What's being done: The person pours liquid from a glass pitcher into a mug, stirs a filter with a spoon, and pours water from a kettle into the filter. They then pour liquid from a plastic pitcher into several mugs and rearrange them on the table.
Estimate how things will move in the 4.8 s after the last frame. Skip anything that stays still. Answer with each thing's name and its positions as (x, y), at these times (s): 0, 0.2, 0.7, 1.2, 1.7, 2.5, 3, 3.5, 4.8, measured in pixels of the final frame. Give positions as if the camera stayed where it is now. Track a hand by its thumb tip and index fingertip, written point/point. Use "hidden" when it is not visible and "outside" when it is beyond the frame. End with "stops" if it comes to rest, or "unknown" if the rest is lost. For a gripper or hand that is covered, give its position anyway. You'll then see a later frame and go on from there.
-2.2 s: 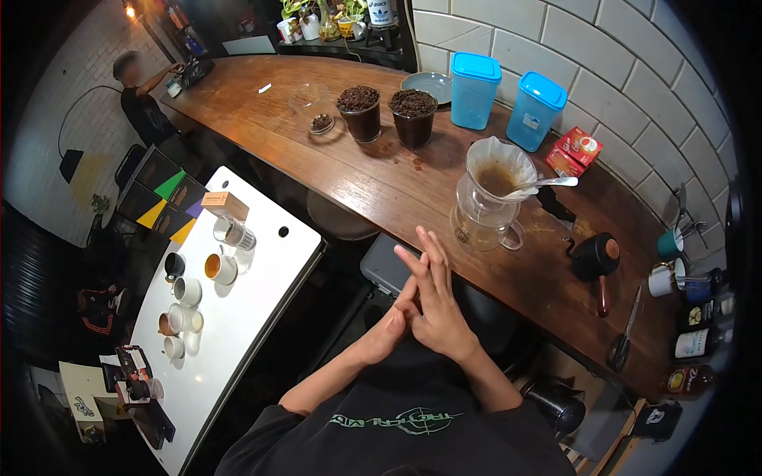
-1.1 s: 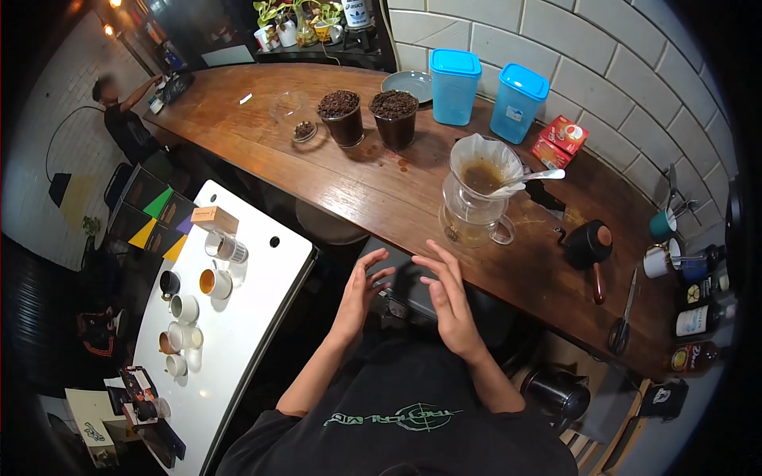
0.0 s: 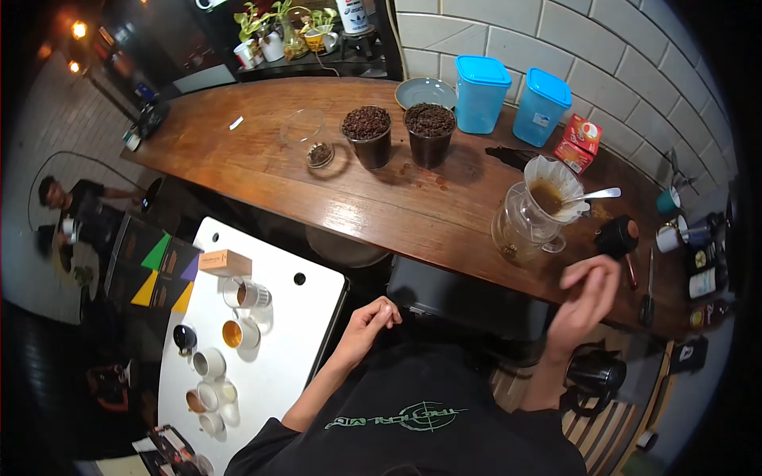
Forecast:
metal spoon: (583, 198) (583, 198) (583, 198) (583, 198) (587, 193) (586, 186) (590, 194) (592, 198) (598, 191)
left hand: (392, 306)/(396, 317) (396, 303)/(393, 315) (499, 255)/(472, 199) (537, 250)/(507, 177) (540, 248)/(522, 194) (539, 248)/(521, 194) (580, 385)/(588, 344) unknown
right hand: (599, 266)/(588, 256) (609, 236)/(602, 224) (590, 218)/(589, 200) (593, 205)/(591, 187) (599, 192)/(596, 187) (607, 175)/(598, 180) (607, 192)/(604, 190) (610, 195)/(606, 194) (611, 194)/(612, 191)

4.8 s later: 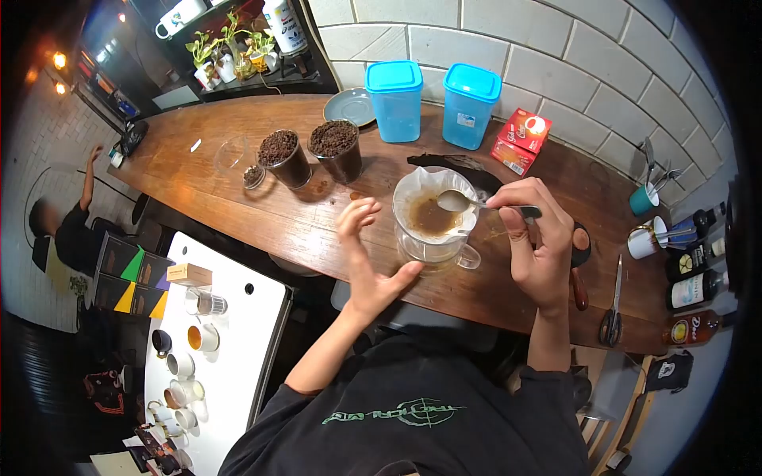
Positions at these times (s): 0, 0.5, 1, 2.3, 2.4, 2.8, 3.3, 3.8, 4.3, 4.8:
metal spoon: (483, 205) (471, 210) (464, 220) (457, 205) (456, 211) (479, 205) (473, 219) (464, 214) (459, 215) (461, 233)
left hand: (426, 262)/(365, 204) (441, 263)/(407, 204) (440, 263)/(412, 211) stops
right hand: (500, 207)/(501, 203) (490, 202)/(485, 202) (483, 218)/(485, 213) (474, 212)/(478, 206) (469, 217)/(473, 211) (512, 182)/(497, 190) (489, 222)/(493, 218) (484, 219)/(481, 208) (469, 220)/(473, 216) (476, 246)/(480, 238)

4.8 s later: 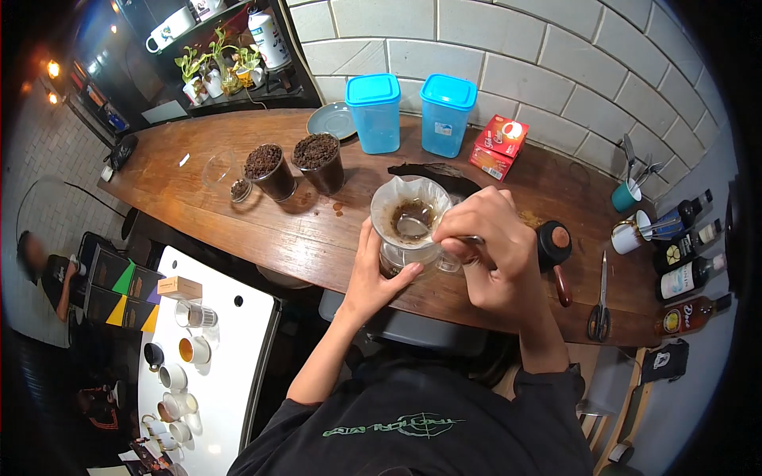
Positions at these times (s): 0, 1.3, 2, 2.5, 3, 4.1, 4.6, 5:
metal spoon: (433, 233) (429, 231) (435, 222) (432, 227) (436, 236) (430, 226) (443, 219) (446, 212)
right hand: (448, 245)/(450, 236) (448, 241)/(447, 233) (451, 230)/(450, 222) (445, 236)/(448, 231) (453, 244)/(451, 238) (445, 234)/(445, 226) (459, 224)/(460, 220) (452, 215)/(455, 197)

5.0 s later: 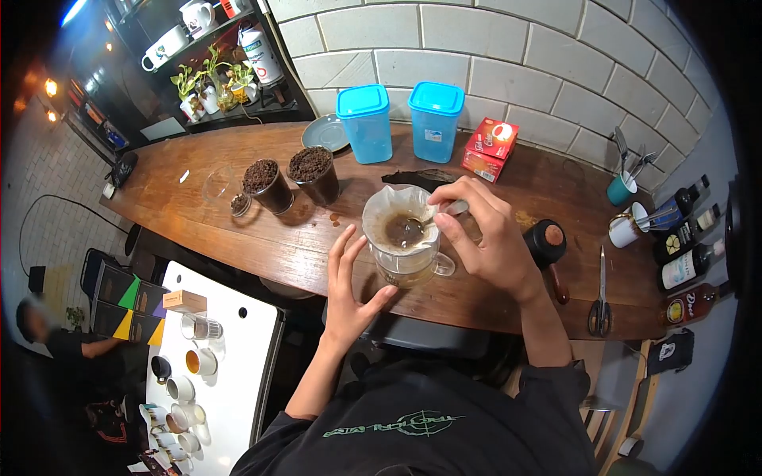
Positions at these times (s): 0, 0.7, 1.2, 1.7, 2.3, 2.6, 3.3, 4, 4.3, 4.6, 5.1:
left hand: (401, 289)/(365, 236) (362, 298)/(358, 298) (357, 332)/(387, 313) (329, 370)/(330, 397) (327, 432)/(325, 430) (348, 461)/(345, 465) outside outside outside outside outside
right hand: (438, 220)/(440, 203) (476, 214)/(485, 185) (390, 352)/(382, 332) (376, 375)/(378, 370) (340, 450)/(340, 445) outside/(366, 474) outside outside outside outside outside

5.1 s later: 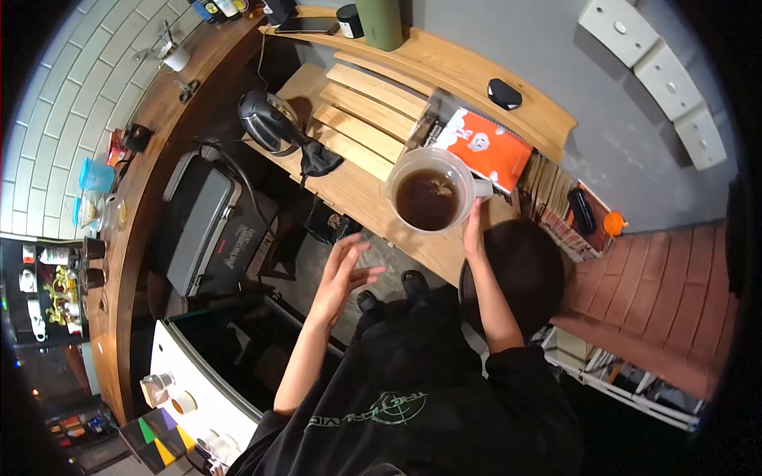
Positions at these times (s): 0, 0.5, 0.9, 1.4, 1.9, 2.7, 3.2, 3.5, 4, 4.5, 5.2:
translucent plastic pitcher: (431, 190) (430, 194) (423, 195) (407, 195) (326, 241) (192, 340) (164, 346) (161, 339) (176, 353) (198, 385) (192, 406)
left hand: (354, 247)/(363, 239) (404, 209)/(386, 193) (397, 214)/(384, 196) (387, 219)/(373, 212) (270, 299)/(281, 275) (195, 403)/(201, 386) (187, 408)/(190, 395) (197, 410)/(199, 401) (252, 455)/(260, 469) (227, 451)/(231, 472) (229, 438)/(228, 451)
right hand: (481, 201)/(470, 188) (477, 188)/(459, 173) (464, 173)/(444, 155) (442, 165)/(420, 155) (346, 183)/(315, 181) (157, 313)/(154, 316) (126, 325)/(127, 328) (118, 318)/(123, 329) (135, 342)/(139, 349) (160, 383)/(161, 381) (151, 408)/(154, 403)

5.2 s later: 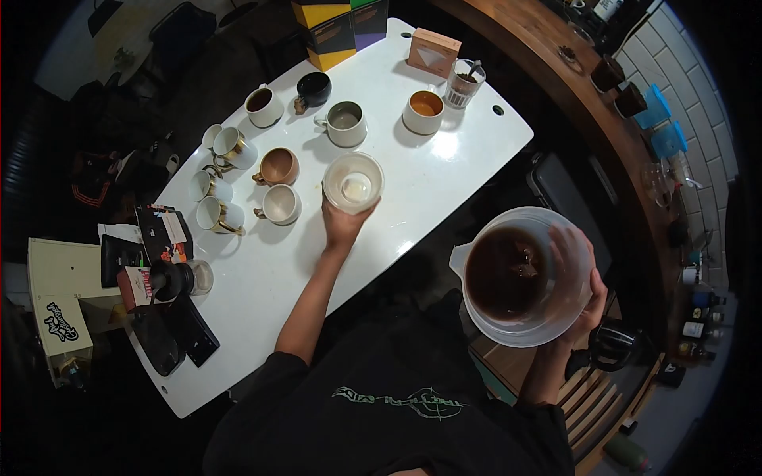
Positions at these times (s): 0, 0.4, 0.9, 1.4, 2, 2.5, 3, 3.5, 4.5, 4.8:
translucent plastic pitcher: (526, 276) (515, 270) (492, 245) (486, 243) (471, 239) (460, 228) (455, 217) (440, 177) (439, 160) (439, 161)
clear plastic cup: (354, 183) (400, 248) (407, 252) (409, 252) (401, 250) (394, 249) (376, 243) (336, 236) stops
left hand: (376, 201)/(342, 176) (404, 270)/(384, 217) (409, 278)/(392, 224) (412, 277)/(397, 222) unknown
right hand: (599, 275)/(575, 227) (606, 246)/(565, 197) (575, 209)/(531, 175) (566, 206)/(523, 173) (549, 203)/(509, 170) (537, 189)/(498, 159) (534, 174)/(490, 149) (508, 146)/(472, 122) (519, 173)/(521, 149) (495, 181)/(490, 187)

